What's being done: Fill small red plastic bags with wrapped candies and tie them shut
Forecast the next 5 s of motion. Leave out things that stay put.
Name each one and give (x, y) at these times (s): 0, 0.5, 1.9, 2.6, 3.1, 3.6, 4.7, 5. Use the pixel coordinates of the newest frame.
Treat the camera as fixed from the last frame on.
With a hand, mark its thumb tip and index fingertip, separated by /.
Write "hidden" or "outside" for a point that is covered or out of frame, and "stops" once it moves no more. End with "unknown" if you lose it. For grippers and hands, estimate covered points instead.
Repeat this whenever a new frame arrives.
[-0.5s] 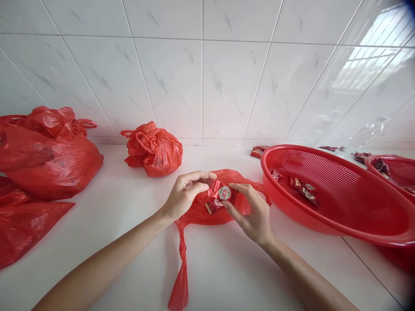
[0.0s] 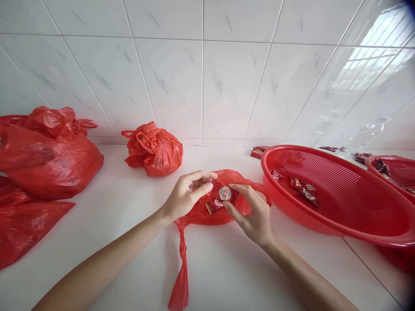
small red plastic bag: (214, 206) (214, 206) (213, 195) (216, 185) (211, 179) (201, 185) (197, 221) (202, 207)
left hand: (214, 185)/(218, 178) (216, 188)/(223, 189) (190, 218)/(198, 196) (168, 178)/(172, 180) (159, 154)/(159, 142) (148, 148)/(151, 139) (226, 140)/(217, 160) (189, 118)/(194, 126)
right hand: (227, 202)/(230, 188) (235, 192)/(227, 202) (241, 188)/(241, 175) (261, 173)/(255, 173) (281, 157)/(278, 152) (266, 144)/(266, 137) (221, 156)/(235, 103) (219, 143)/(208, 153)

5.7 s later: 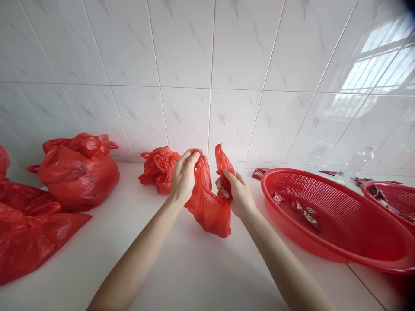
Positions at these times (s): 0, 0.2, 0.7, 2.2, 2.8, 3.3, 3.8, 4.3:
small red plastic bag: (211, 207) (214, 207) (217, 215) (222, 210) (214, 210) (216, 205) (212, 200) (208, 198)
left hand: (199, 153)/(204, 157) (207, 158)/(211, 167) (222, 169)/(229, 175) (221, 185)/(222, 178) (219, 188)/(224, 179) (217, 178)/(219, 169) (203, 170)/(205, 168) (193, 175)/(194, 171)
right hand: (223, 168)/(221, 175) (219, 173)/(217, 174) (214, 188)/(219, 189) (222, 180)/(219, 180) (220, 177)/(223, 177) (226, 172)/(226, 175) (231, 176)/(229, 179) (229, 187)/(235, 193)

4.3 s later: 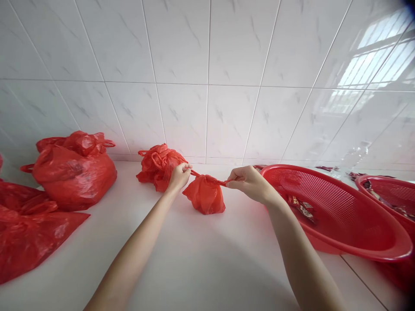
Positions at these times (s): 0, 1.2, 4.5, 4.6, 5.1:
small red plastic bag: (206, 194) (218, 197) hidden hidden hidden
red bag stuffed with spare bags: (160, 168) (160, 168) (169, 170) (170, 168) (166, 166)
left hand: (191, 172)/(192, 169) (217, 169)/(218, 159) (166, 161)/(160, 151) (165, 154)/(157, 146) (159, 144)/(149, 134)
right hand: (226, 183)/(232, 189) (218, 178)/(215, 161) (232, 207)/(223, 195) (231, 206)/(223, 194) (228, 208)/(220, 197)

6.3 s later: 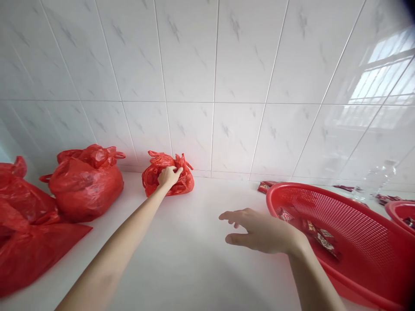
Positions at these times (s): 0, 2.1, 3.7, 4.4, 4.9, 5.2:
small red plastic bag: hidden (229, 200) (204, 206) (212, 197) (211, 206) (212, 212)
left hand: (183, 169)/(179, 174) (202, 192)/(202, 194) (208, 192)/(208, 193) (196, 208)/(194, 183) (184, 213)/(195, 191) (186, 223)/(200, 200)
right hand: (229, 239)/(221, 219) (237, 193)/(233, 190) unknown

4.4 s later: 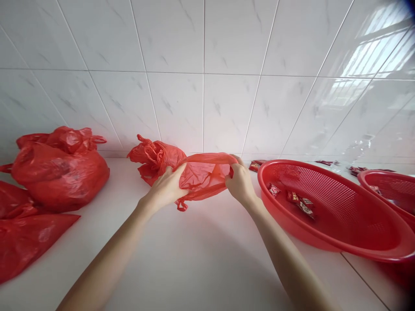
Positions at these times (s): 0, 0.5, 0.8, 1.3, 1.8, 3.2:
small red plastic bag: (205, 176) (204, 186) (205, 191) (204, 203) (209, 204) (208, 205)
left hand: (189, 188)/(186, 164) (177, 194)/(187, 173) (180, 203)/(193, 181) (173, 209)/(190, 188) (192, 207)/(200, 214) (188, 209)/(204, 198)
right hand: (232, 177)/(224, 176) (236, 199)/(233, 188) (228, 192)/(215, 177) (230, 215)/(222, 212) (225, 211)/(216, 211) (234, 215)/(220, 204)

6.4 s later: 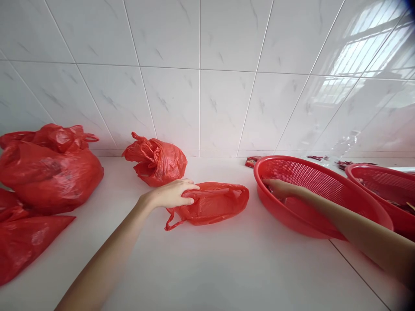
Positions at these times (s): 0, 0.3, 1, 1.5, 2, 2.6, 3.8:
small red plastic bag: (213, 203) (212, 203) (213, 203) (211, 207) (218, 196) stops
handful of red wrapped candies: (276, 191) (272, 188) (269, 164) (223, 209) (223, 207) (217, 204) (217, 201)
left hand: (193, 199)/(199, 189) (193, 200)/(199, 188) (195, 201)/(200, 189) (195, 219)/(211, 193) (212, 208)/(219, 196) (215, 205)/(211, 193) (206, 195)/(204, 201)
right hand: (274, 198)/(261, 188) (271, 195)/(265, 194) (267, 165)/(264, 169) (216, 205)/(217, 205) (226, 207)/(221, 195) (224, 207)/(218, 195) (228, 196)/(226, 189)

